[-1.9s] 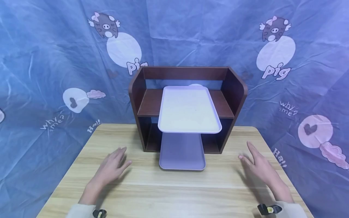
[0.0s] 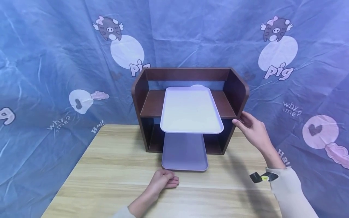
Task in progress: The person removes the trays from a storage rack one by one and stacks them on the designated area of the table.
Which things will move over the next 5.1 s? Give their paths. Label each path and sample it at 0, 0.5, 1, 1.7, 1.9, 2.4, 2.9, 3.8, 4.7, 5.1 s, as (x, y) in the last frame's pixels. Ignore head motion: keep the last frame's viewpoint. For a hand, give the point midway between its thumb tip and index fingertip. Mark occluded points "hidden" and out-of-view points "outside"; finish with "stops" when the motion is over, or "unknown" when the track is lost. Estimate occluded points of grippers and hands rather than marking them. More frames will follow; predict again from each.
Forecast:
lavender plastic tray: (184, 146) (184, 146) (184, 146) (182, 145) (182, 144) (181, 144) (180, 145) (181, 148) (179, 150) (181, 153)
left hand: (178, 177) (180, 174) (181, 171) (176, 165) (175, 164) (172, 162) (170, 161) (163, 159) (155, 155) (153, 155)

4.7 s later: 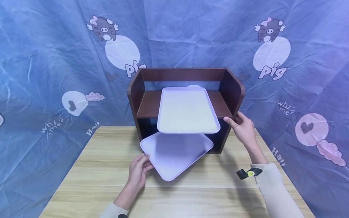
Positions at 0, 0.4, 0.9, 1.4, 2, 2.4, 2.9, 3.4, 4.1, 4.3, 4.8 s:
lavender plastic tray: (177, 151) (178, 153) (178, 156) (180, 159) (180, 162) (182, 164) (182, 169) (183, 175) (184, 179) stops
left hand: (153, 156) (150, 156) (147, 157) (146, 158) (147, 160) (148, 161) (150, 164) (151, 168) (155, 171) stops

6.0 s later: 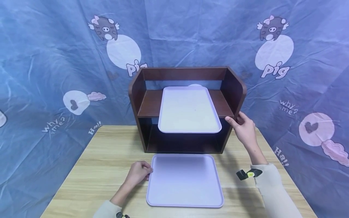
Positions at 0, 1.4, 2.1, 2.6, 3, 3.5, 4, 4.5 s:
left hand: (154, 173) (165, 144) (174, 134) (181, 130) (187, 128) (185, 126) (179, 127) (176, 129)

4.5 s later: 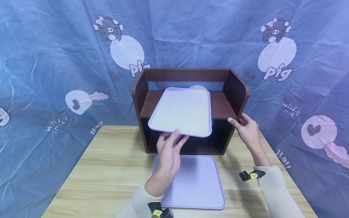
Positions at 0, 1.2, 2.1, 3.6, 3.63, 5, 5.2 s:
lavender tray with whitish surface: (184, 111) (181, 111) (182, 112) (183, 116) (184, 116) (188, 121) (190, 123)
left hand: (179, 130) (170, 130) (165, 130) (154, 129) (154, 129) (149, 128) (148, 129)

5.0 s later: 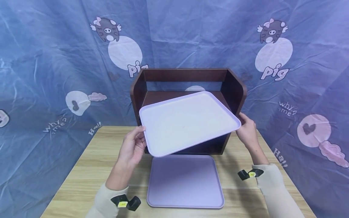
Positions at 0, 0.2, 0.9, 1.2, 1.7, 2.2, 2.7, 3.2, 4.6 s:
lavender tray with whitish surface: (187, 121) (188, 123) (189, 131) (189, 135) (188, 141) (186, 146) (186, 152) (185, 157) (184, 167)
left hand: (147, 128) (146, 129) (143, 133) (144, 135) (144, 140) (144, 143) (145, 148) (146, 153) (148, 165)

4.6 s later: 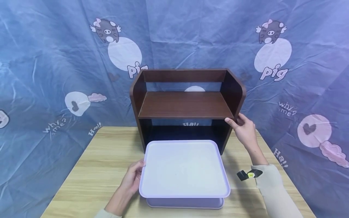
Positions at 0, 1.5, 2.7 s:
lavender tray with whitish surface: (183, 167) (184, 178) (184, 180)
left hand: (148, 165) (154, 174) (153, 176)

